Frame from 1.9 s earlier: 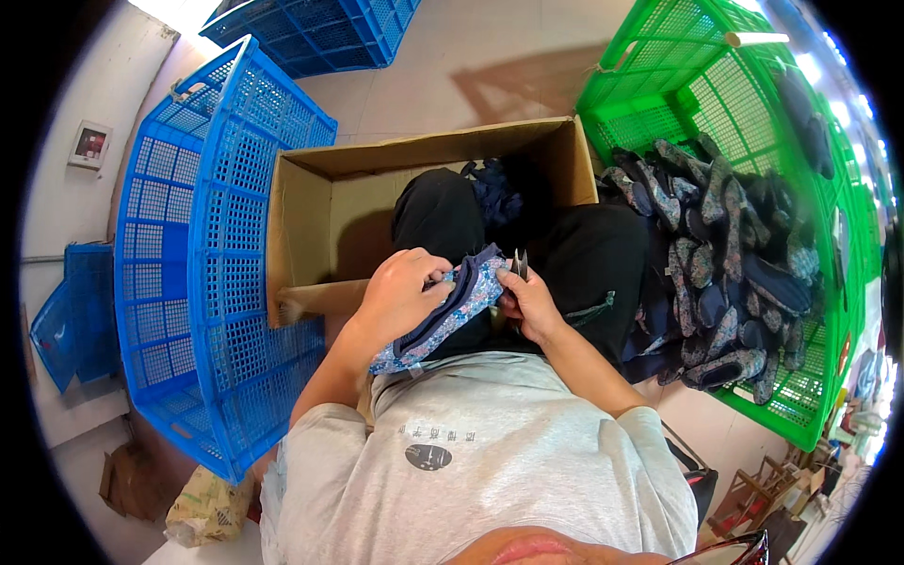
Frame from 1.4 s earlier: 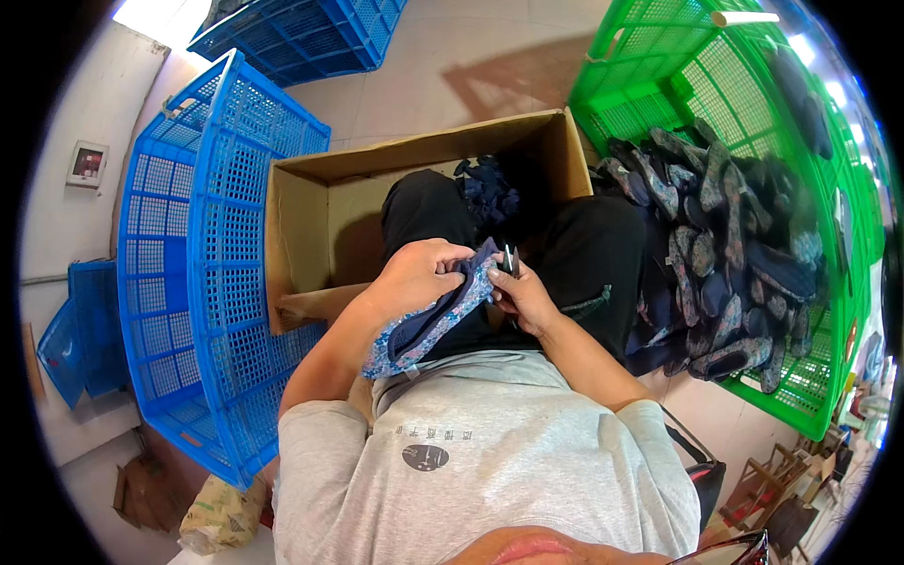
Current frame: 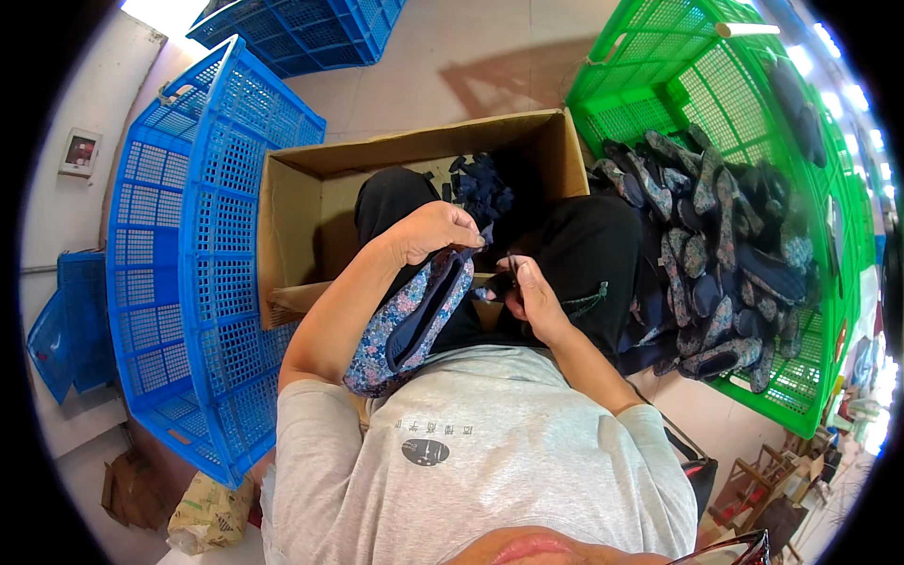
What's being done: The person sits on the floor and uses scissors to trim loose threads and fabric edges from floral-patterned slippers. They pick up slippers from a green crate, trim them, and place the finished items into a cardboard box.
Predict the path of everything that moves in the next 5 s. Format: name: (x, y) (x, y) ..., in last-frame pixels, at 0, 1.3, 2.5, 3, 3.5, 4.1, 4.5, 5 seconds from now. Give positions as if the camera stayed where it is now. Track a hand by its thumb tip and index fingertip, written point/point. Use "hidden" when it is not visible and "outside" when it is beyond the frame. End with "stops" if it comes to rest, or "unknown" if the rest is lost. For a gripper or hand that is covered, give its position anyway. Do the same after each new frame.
blue floral slipper: (414, 319) (419, 320) (421, 320) (417, 321) (426, 320) (428, 333) (429, 318) (426, 313)
small black thread scissors: (510, 274) (482, 266) (487, 258) (492, 245) (492, 268) (486, 268) (505, 238) (513, 245)
left hand: (479, 243)/(477, 247) (489, 238)/(488, 244) (492, 229)/(492, 233) (427, 239)/(428, 236) (448, 273)/(455, 255) (458, 270)/(466, 256) (465, 267)/(455, 260) (471, 267)/(461, 264)
right hand: (521, 266)/(501, 265) (485, 263)/(482, 271) (490, 259)/(490, 268) (495, 243)/(489, 248) (491, 272)/(487, 264) (483, 277)/(482, 266) (506, 240)/(504, 221) (499, 258)/(496, 241)

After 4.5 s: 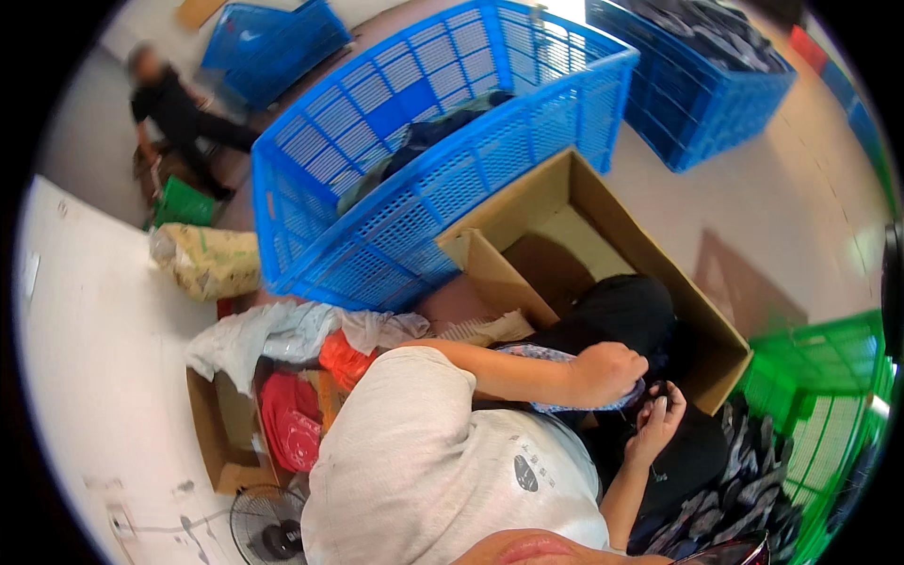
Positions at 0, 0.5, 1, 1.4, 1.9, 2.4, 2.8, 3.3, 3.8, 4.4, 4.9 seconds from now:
blue floral slipper: (568, 384) (567, 378) (564, 377) (565, 362) (602, 338) (605, 335) (604, 339) (601, 338) stops
small black thread scissors: (660, 394) (658, 403) (660, 402) (657, 405) (653, 410) (654, 403) (652, 414) (635, 412) (634, 410) (654, 415) (648, 405)
left hand: (631, 385)/(632, 376) (633, 389)/(631, 382) (625, 400)/(626, 394) (641, 406)/(643, 400) (627, 390)/(632, 382) stops
right hand: (659, 396)/(670, 384) (643, 400)/(652, 388) (653, 400)/(654, 393) (647, 396)/(647, 392) (645, 405)/(636, 398) (646, 394)/(642, 401) (663, 415)/(656, 407) (633, 408)/(632, 406) (629, 405)/(630, 405) (657, 413)/(658, 406) (645, 406)/(648, 401)

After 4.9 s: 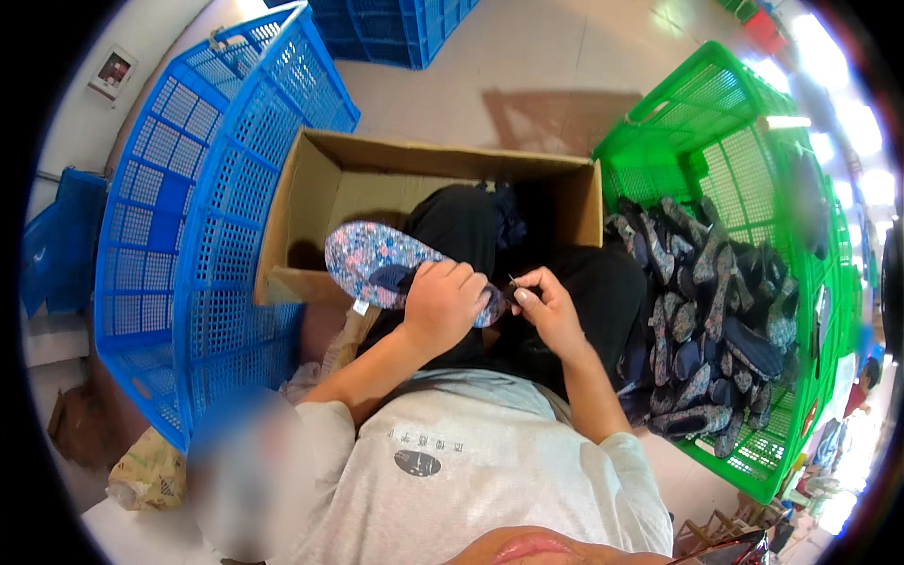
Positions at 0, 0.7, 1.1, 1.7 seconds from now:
blue floral slipper: (411, 275) (492, 305) (482, 307) (481, 344)
small black thread scissors: (517, 291) hidden hidden (540, 292)
left hand: (484, 297)/(480, 290) (539, 249)/(538, 238) (517, 240)/(528, 215) (499, 308)/(490, 302)
right hand: (515, 295)/(515, 287) (542, 241)/(555, 209) (538, 244)/(546, 210) (530, 314)/(521, 267)

